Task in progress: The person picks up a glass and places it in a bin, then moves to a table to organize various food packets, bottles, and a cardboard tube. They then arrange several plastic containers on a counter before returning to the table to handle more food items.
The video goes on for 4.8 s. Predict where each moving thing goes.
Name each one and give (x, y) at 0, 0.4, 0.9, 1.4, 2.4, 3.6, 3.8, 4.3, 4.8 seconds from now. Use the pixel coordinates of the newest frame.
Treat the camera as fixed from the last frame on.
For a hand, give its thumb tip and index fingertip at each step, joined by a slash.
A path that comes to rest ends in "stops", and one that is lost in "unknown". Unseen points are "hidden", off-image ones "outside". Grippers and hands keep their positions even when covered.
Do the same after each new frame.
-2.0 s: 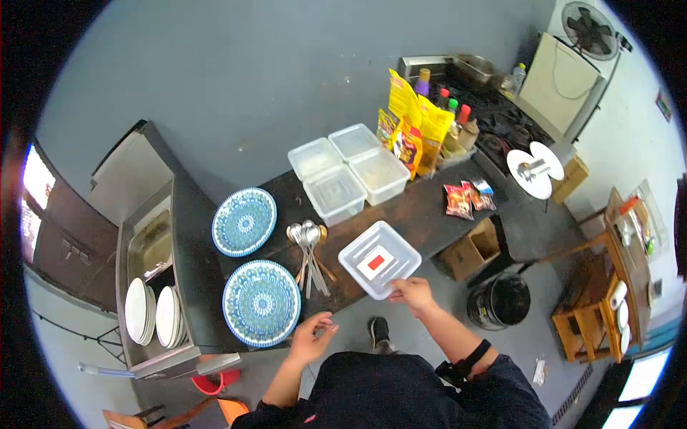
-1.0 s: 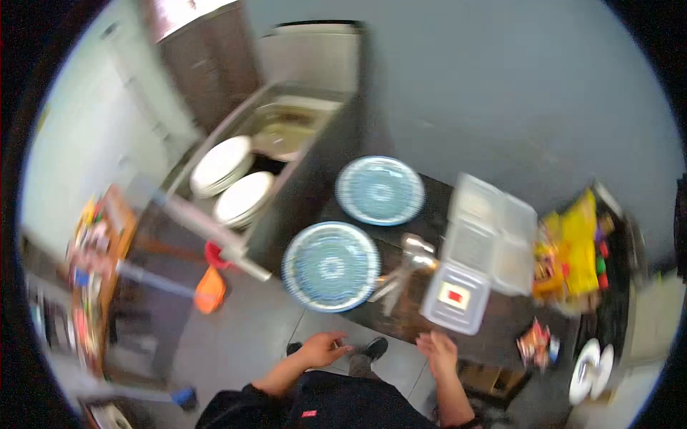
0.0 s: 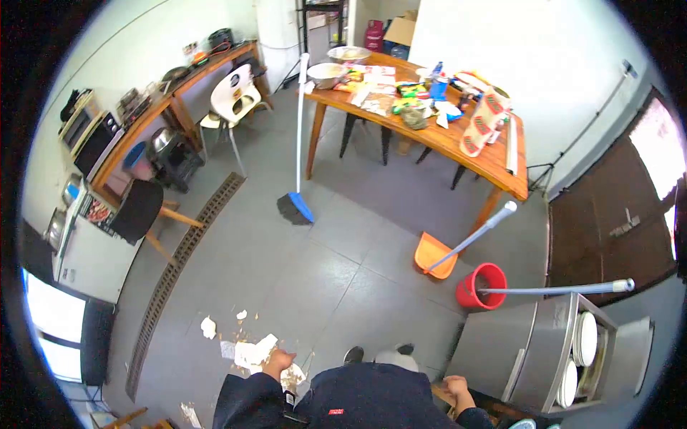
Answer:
clear zip bag of brown flakes: (374, 103) (374, 103) (374, 103) (374, 103) (401, 81) outside outside outside outside
left hand: (296, 355)/(288, 356) (291, 340)/(293, 333) (326, 232)/(322, 238) (353, 106)/(343, 99) (397, 79)/(398, 79) (463, 419)/(493, 418) outside outside outside
right hand: (445, 381)/(441, 383) (444, 329)/(440, 330) (442, 202)/(440, 207) (438, 147)/(436, 151) (441, 188)/(441, 191) outside outside outside outside

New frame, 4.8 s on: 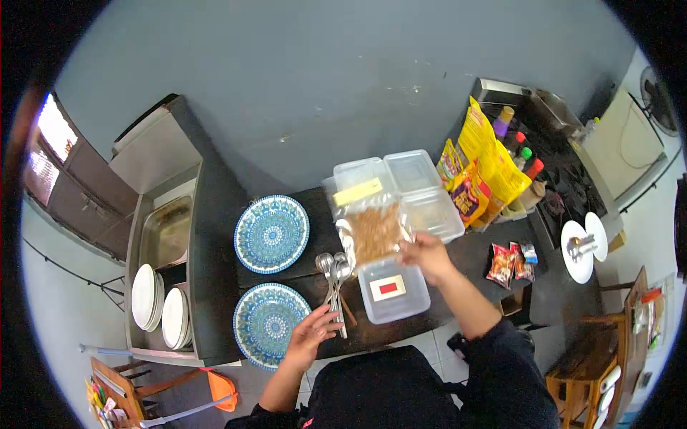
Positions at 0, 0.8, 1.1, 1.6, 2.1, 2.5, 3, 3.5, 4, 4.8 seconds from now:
clear zip bag of brown flakes: (370, 225) (370, 203) (370, 203) hidden hidden hidden hidden hidden hidden hidden
left hand: (325, 329)/(326, 306) (291, 396)/(288, 386) outside outside outside outside outside unknown
right hand: (401, 245)/(400, 244) (404, 219)/(407, 218) (292, 411)/(294, 406) (300, 388)/(300, 382) (266, 389)/(266, 384) outside outside outside outside outside

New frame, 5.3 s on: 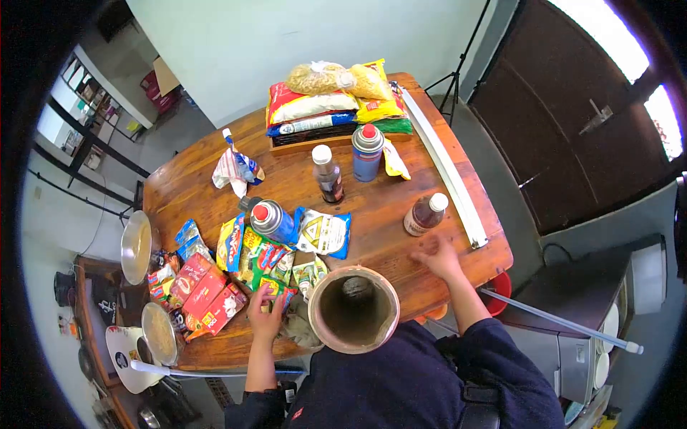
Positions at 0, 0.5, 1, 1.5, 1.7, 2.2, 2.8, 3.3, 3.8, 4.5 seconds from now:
cardboard tube with red logos: (353, 308) (353, 308) (353, 308) (353, 308) (353, 308) (353, 308) (353, 308) (353, 308) (373, 293) (481, 239)
olive green cloth: (299, 325) (299, 325) (299, 325) (309, 315) (307, 316) (285, 350) (233, 354) (218, 345) (218, 341) (222, 346)
wide sauce bottle with white cap: (425, 214) (417, 201) (408, 191) stops
left hand: (282, 298)/(270, 284) (284, 301)/(270, 288) (274, 309)/(257, 290) (312, 338)/(299, 318) (301, 336)/(298, 320) (260, 370)/(256, 357) (228, 369)/(210, 349) (224, 357)/(195, 337) (232, 348)/(196, 329) (262, 321)/(230, 302)
right hand: (414, 261)/(428, 236) (406, 222)/(420, 203) (416, 232)/(420, 227) (422, 260)/(423, 257) (418, 286)/(417, 279) (312, 374)/(307, 344) (260, 362)/(260, 352) (350, 328)/(371, 308) (359, 307)/(383, 287) (441, 261)/(478, 249)

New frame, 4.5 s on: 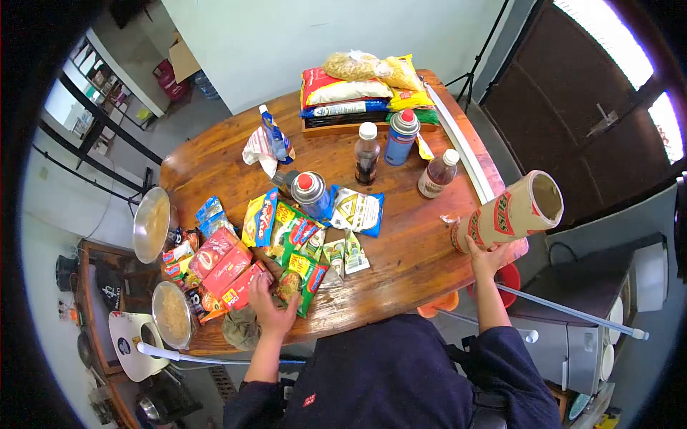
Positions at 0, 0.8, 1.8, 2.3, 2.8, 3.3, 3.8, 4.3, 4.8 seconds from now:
blue and white packet: (355, 210) (351, 209) (378, 217) (393, 233) (401, 251) (406, 337) outside outside outside
left hand: (296, 294)/(264, 273) (314, 278)/(299, 262) (304, 300)/(289, 281) (393, 236)/(383, 219) (397, 250)/(396, 249) (405, 339)/(406, 340) outside outside outside
right hand: (470, 238)/(502, 228) (367, 226)/(370, 194) (382, 237)/(399, 212) (393, 259)/(413, 233) (392, 273)/(419, 243) (388, 361)/(401, 327) outside outside outside

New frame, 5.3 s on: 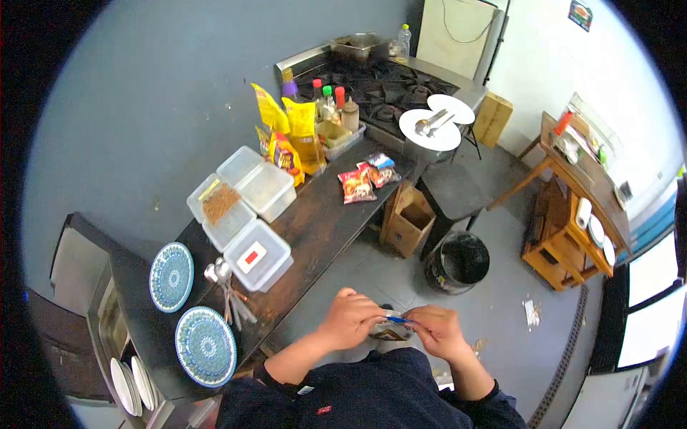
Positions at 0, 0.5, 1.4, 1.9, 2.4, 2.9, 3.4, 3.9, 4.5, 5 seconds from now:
blue and white packet: (392, 326) (413, 170) (306, 79) (307, 95) (306, 96) (308, 98) (308, 98) (308, 98) hidden hidden
left hand: (380, 321)/(382, 317) (374, 205)/(363, 186) (316, 159)/(305, 152) (313, 155)/(302, 149) (312, 157)/(301, 150) (318, 161)/(310, 152) (364, 205)/(361, 204) (376, 379)/(369, 385) outside outside
right hand: (410, 326)/(409, 318) (427, 163)/(427, 162) (310, 69)/(313, 70) (312, 91)/(315, 90) (310, 91)/(316, 90) (316, 72)/(318, 73) (361, 111)/(359, 109) (404, 261)/(401, 258) (310, 372)/(311, 370) outside

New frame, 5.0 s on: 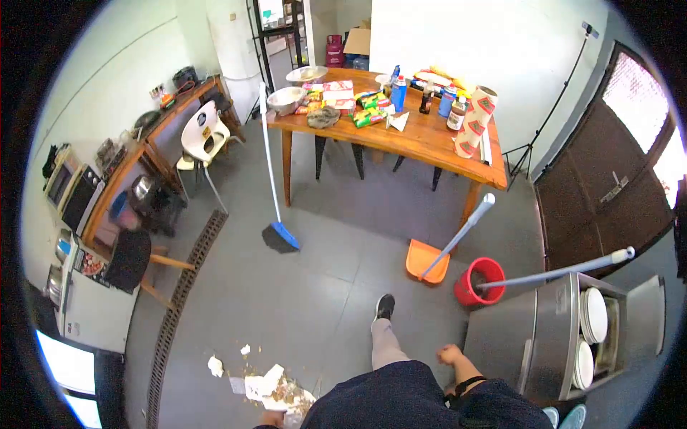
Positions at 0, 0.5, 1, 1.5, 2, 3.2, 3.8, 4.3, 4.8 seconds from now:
pair of small green and white sachets: (397, 121) (397, 121) (397, 121) (397, 121) (405, 120) (429, 130) (429, 129) (430, 129) (437, 128)
blue gas canister with red cap: (398, 94) (398, 94) (398, 94) (398, 94) (398, 94) (385, 61) (362, 69) (363, 71) (376, 59)
left hand: (286, 405)/(284, 402) (299, 255)/(292, 256) (279, 258)/(275, 258) (327, 122)/(324, 122) (365, 106)/(363, 101) (387, 54)/(382, 44) (365, 64)/(361, 58) (367, 66)/(361, 58) (424, 90)/(421, 82)
right hand: (439, 354)/(438, 355) (440, 263)/(442, 267) (412, 188)/(415, 195) (406, 123)/(410, 124) (395, 118)/(396, 116) (423, 127)/(426, 123) (423, 126)/(426, 121) (423, 125)/(427, 121) (431, 123)/(434, 120)

